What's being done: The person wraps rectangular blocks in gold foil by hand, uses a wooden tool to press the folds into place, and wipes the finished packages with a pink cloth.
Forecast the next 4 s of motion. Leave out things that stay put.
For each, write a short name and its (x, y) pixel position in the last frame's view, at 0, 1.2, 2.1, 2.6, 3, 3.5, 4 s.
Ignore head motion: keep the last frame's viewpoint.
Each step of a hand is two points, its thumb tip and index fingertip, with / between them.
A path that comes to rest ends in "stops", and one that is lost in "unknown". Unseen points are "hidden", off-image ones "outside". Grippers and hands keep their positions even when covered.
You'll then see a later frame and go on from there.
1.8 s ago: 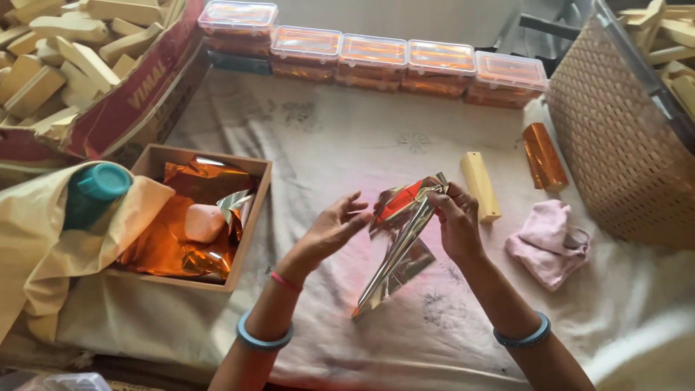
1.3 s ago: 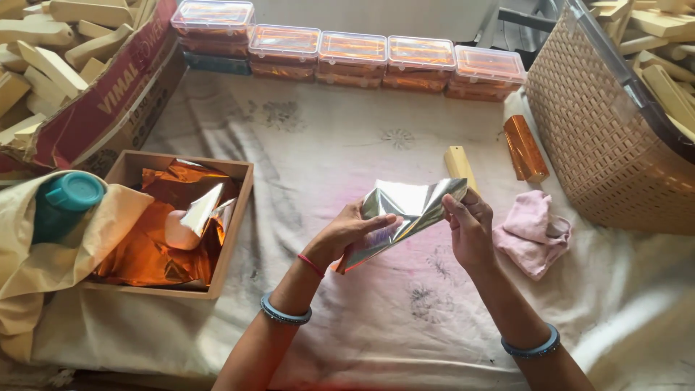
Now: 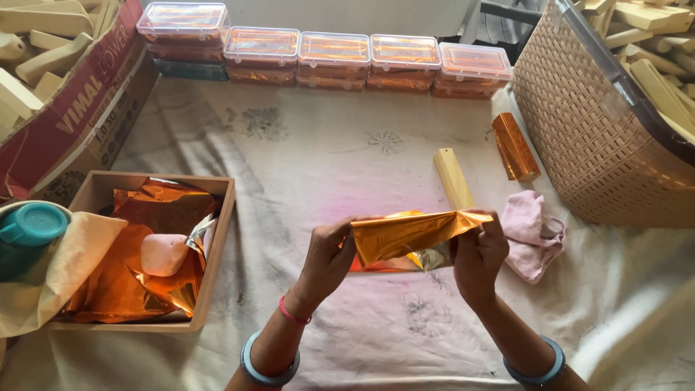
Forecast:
gold and silver foil sheet: (406, 239) (371, 222) (374, 219) (372, 213) (374, 215) (389, 217) (393, 219)
left hand: (358, 230)/(372, 223) (338, 206)/(337, 215) (331, 205)/(327, 201) (369, 230)/(370, 221) (359, 261)/(342, 262) (398, 245)/(366, 198) (374, 216)/(358, 187)
right hand: (463, 225)/(461, 219) (410, 227)/(404, 207) (401, 243)/(400, 218) (396, 244)/(399, 217) (399, 248)/(399, 217) (387, 248)/(398, 212) (396, 247)/(399, 213)

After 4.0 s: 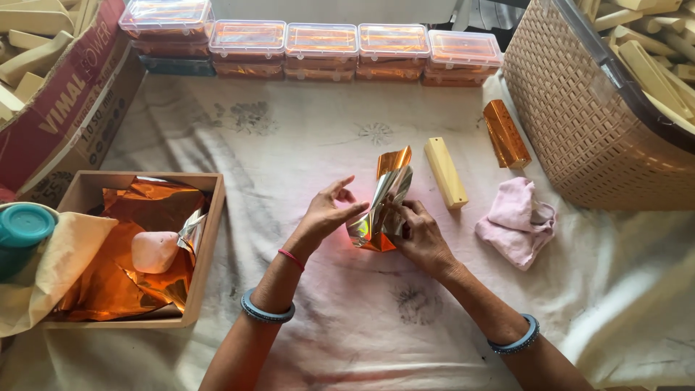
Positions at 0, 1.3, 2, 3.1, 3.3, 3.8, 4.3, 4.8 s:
gold and silver foil sheet: (384, 206) (365, 192) (356, 213) (374, 224) (369, 231) (373, 214) (372, 216) (374, 224)
left hand: (365, 204)/(349, 176) (331, 219)/(329, 219) (335, 229)/(327, 203) (340, 251)/(349, 210) (330, 254)/(337, 227) (411, 238)/(410, 222) (373, 209)/(370, 185) (389, 243)/(369, 192)
right hand: (388, 235)/(391, 200) (385, 231)/(378, 202) (348, 232)/(352, 192) (352, 225)/(364, 190) (349, 227)/(365, 189) (361, 223)/(363, 199) (368, 216)/(375, 185) (390, 241)/(397, 207)

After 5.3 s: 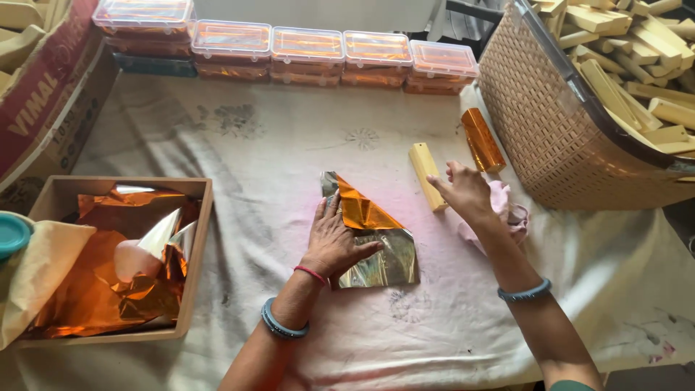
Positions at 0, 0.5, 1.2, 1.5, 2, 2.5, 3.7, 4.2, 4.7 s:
gold and silver foil sheet: (371, 232) (368, 233) (365, 208) (370, 220) (368, 220) (368, 228) (375, 234) stops
rectangular wooden block: (429, 177) (422, 186) (396, 225) (374, 190) (362, 186) (361, 197) (363, 199) (364, 201) (368, 203)
left hand: (384, 248)/(362, 199) (382, 247)/(365, 214) (377, 249)/(362, 199) (360, 235)/(364, 199) (379, 247)/(357, 197) (382, 282)/(374, 230) stops
right hand: (430, 178)/(448, 163) (420, 199)/(430, 171) (404, 237)/(401, 213) (383, 206)/(382, 182) (373, 199)/(367, 177) (370, 207)/(362, 184) (363, 209)/(357, 184) (362, 211)/(358, 185) (376, 180)/(377, 164)

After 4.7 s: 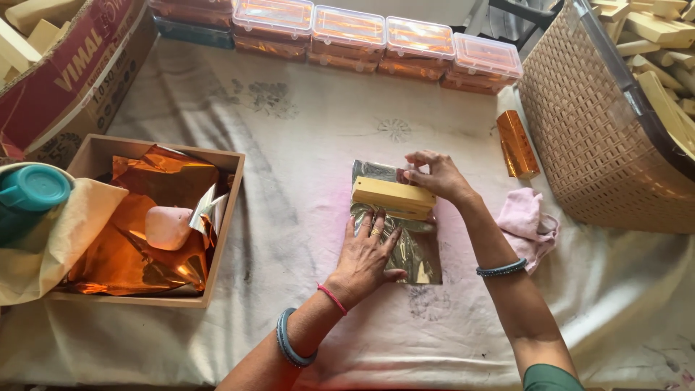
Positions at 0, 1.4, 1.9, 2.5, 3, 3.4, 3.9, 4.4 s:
gold and silver foil sheet: (400, 226) (397, 229) (398, 227) (396, 226) (398, 229) (394, 228) (390, 213) (394, 217)
left hand: (406, 275)/(398, 225) (403, 275)/(397, 225) (403, 276)/(397, 225) (404, 277)/(396, 226) (403, 275)/(397, 226) (402, 273)/(397, 222) (375, 207)/(381, 184) (370, 214)/(377, 198)
right hand: (405, 174)/(407, 158) (389, 204)/(376, 177) (402, 171)/(401, 154) (394, 183)/(400, 172) (400, 189)/(396, 183) (399, 202)/(398, 197) (397, 215)/(394, 200) (429, 204)/(427, 198)

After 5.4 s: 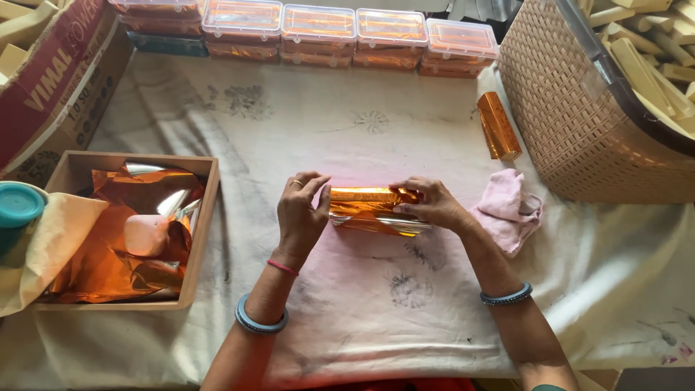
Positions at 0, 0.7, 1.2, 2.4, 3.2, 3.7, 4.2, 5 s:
gold and silver foil sheet: (371, 209) (377, 195) (377, 200) (381, 203) (377, 195) (379, 193) (377, 195) (379, 200)
rectangular wooden block: (371, 200) (379, 182) (383, 183) (385, 183) (377, 186) stops
left hand: (330, 187)/(330, 178) (355, 234)/(356, 235) (367, 179)/(368, 164) (353, 188)/(357, 170) (339, 193)/(349, 171) (350, 192)/(350, 176) (355, 201)/(353, 179) (371, 234)/(356, 224)
right hand: (395, 209)/(389, 188) (405, 196)/(405, 173) (406, 196)/(405, 174) (403, 199)/(407, 169) (401, 201)/(399, 176) (400, 203)/(399, 181) (399, 209)/(399, 185) (399, 198)/(401, 182)

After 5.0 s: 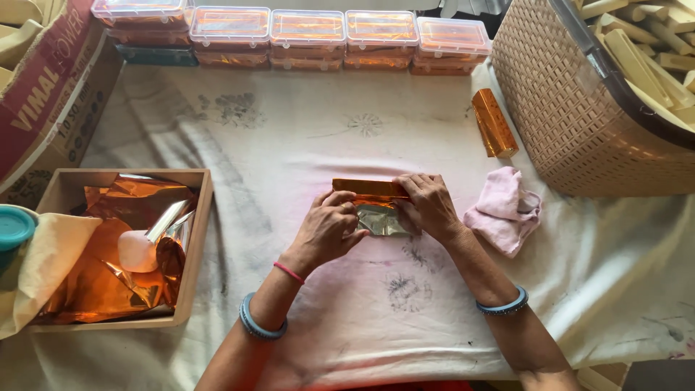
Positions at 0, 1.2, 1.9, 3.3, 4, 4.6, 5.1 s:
gold and silver foil sheet: (374, 201) (371, 198) (371, 205) (448, 126) (463, 116) (469, 128) (469, 128)
rectangular wooden block: (372, 190) (373, 193) (371, 203) (448, 126) (463, 116) (469, 128) (469, 128)
left hand: (367, 236)/(351, 226) (357, 206)/(350, 188) (359, 210)/(349, 195) (400, 276)/(394, 252) (400, 272)/(393, 252) (404, 281)/(405, 252) (395, 254)/(396, 233)
right hand: (394, 198)/(395, 181) (393, 207)/(392, 179) (391, 209)/(386, 186) (452, 155)/(467, 142) (472, 143)/(482, 126) (461, 223)/(467, 202) (548, 191)/(548, 194)

